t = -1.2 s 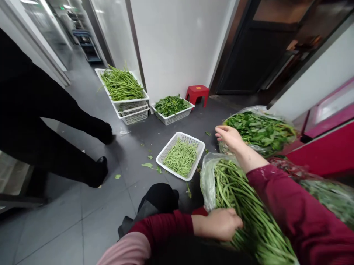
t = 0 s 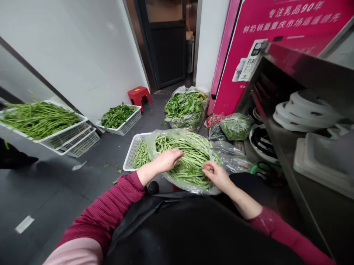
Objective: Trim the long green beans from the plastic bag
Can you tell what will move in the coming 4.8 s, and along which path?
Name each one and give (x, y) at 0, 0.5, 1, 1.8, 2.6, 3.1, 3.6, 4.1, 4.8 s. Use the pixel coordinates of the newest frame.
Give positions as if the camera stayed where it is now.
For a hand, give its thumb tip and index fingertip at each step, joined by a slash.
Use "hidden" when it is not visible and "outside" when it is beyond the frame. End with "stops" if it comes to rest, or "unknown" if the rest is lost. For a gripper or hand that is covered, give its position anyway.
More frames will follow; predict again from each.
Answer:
handful of snapped green bean pieces: hidden hidden hidden (199, 179) (195, 175) (214, 173) (213, 166) (202, 180) (199, 183)
long green bean: (191, 161) (194, 168) (185, 167) (185, 172) (190, 166) (198, 167) (198, 168) (188, 172) (187, 172)
left hand: (180, 158)/(183, 158) (184, 170)/(184, 169) (178, 165)/(175, 165) (181, 168)/(179, 171) (183, 165)/(183, 166) (187, 172)/(186, 172) (185, 171)/(185, 170) (185, 171)/(184, 167) (190, 176)/(190, 171)
right hand: (203, 170)/(203, 168) (205, 165)/(207, 171) (193, 168)/(195, 176) (190, 172)/(195, 179) (190, 162)/(193, 170) (207, 165)/(208, 167) (205, 164)/(211, 170) (193, 174)/(194, 180) (190, 172)/(190, 177)

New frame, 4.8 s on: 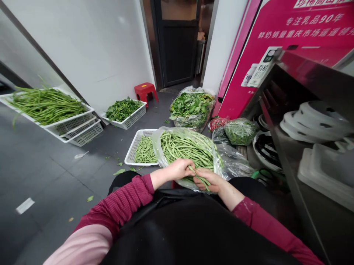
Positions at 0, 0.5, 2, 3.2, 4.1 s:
handful of snapped green bean pieces: (202, 181) (200, 173) (217, 170) (213, 170) (211, 172)
long green bean: hidden hidden (200, 165) (202, 171) (199, 175)
left hand: (194, 174)/(194, 169) (191, 168)/(187, 169) (185, 164)/(187, 164) (193, 170)/(188, 169) (193, 175)/(189, 178)
right hand: (195, 170)/(194, 175) (194, 169)/(195, 174) (213, 168)/(211, 170) (204, 160)/(207, 165) (205, 158)/(206, 163)

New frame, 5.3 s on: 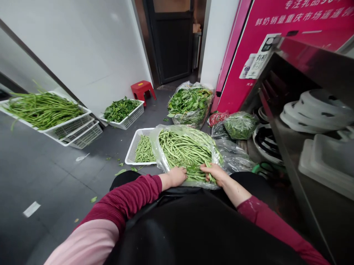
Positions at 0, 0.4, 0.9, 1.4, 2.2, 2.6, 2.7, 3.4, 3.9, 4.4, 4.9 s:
handful of snapped green bean pieces: (210, 174) (208, 174) (210, 166) (205, 163) (208, 172) (201, 177) (204, 180) (202, 173) (209, 173) (203, 175) (203, 177)
long green bean: hidden hidden (194, 161) (169, 177) (189, 161) (190, 170) (190, 171) (193, 169) hidden hidden hidden
left hand: (183, 179)/(184, 178) (184, 175)/(184, 174) (188, 161)/(187, 160) (198, 179)/(194, 178) (181, 165)/(176, 165) (192, 176)/(189, 172) (191, 173)/(188, 167) (192, 170)/(187, 176) (183, 175)/(183, 175) (182, 144)/(181, 143) (176, 143)/(174, 144)
right hand: (199, 168)/(202, 167) (201, 174)/(202, 173) (204, 166)/(205, 167) (200, 159)/(202, 161) (201, 160)/(201, 165) (193, 166)/(192, 172) (193, 174)/(193, 175) (196, 161)/(196, 164) (202, 162)/(204, 163) (195, 166)/(193, 164) (195, 167)/(196, 168)

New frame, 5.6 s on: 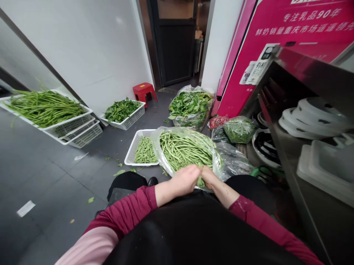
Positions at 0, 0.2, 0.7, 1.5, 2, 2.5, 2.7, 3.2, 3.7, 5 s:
handful of snapped green bean pieces: (201, 180) (202, 176) (203, 181) (200, 179) (188, 175) (137, 127) hidden hidden hidden hidden
long green bean: (198, 169) (178, 152) (188, 164) (191, 170) hidden hidden hidden hidden hidden hidden
left hand: (199, 178)/(201, 177) (185, 154)/(183, 153) (189, 164)/(188, 163) (192, 164)/(192, 166) (180, 170)/(181, 170) (177, 173)/(178, 174) (174, 171)/(176, 172) (175, 176)/(180, 173) (171, 183)/(172, 182) (182, 193)/(181, 193)
right hand: (193, 171)/(195, 171) (196, 173)/(199, 173) (194, 170)/(192, 174) (194, 168)/(192, 172) (180, 164)/(181, 165) (143, 116)/(149, 114) (174, 149)/(175, 151) (199, 187)/(197, 182) (185, 186)/(184, 177) (194, 175)/(192, 167)

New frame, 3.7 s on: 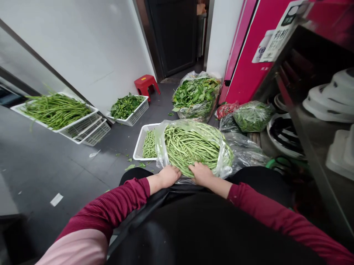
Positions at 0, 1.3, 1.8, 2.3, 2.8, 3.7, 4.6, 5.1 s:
left hand: (178, 177)/(179, 176) (189, 187)/(189, 187) (180, 183)/(180, 183) (181, 186)/(180, 186) (180, 185)/(179, 186) (192, 190)/(196, 190) (187, 166)/(188, 167) (189, 166)/(188, 166)
right hand: (193, 180)/(191, 170) (201, 168)/(199, 160) (204, 145)/(200, 135) (195, 167)/(188, 158) (198, 161)/(193, 156) (204, 139)/(205, 128) (213, 177)/(210, 176) (207, 165)/(208, 175)

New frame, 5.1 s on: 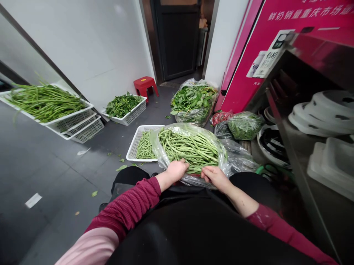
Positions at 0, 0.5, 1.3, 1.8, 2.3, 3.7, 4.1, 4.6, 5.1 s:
long green bean: (194, 172) (194, 167) (197, 167) (194, 168) (204, 169) (210, 179) (212, 179) hidden hidden
long green bean: hidden hidden hidden hidden hidden hidden (185, 156) (180, 157) (178, 155)
left hand: (185, 169)/(184, 169) (191, 169)/(189, 169) (187, 169)/(183, 175) (188, 162)/(183, 167) (197, 170)/(192, 178) (196, 175)/(193, 174) (181, 162)/(180, 163) (175, 156)/(173, 163) (173, 156)/(170, 163)
right hand: (203, 168)/(204, 178) (195, 164)/(194, 172) (212, 151)/(212, 160) (197, 164)/(200, 172) (203, 149)/(204, 157) (210, 182)/(212, 182) (214, 183)/(214, 183) (206, 165)/(206, 162) (206, 159)/(205, 158)

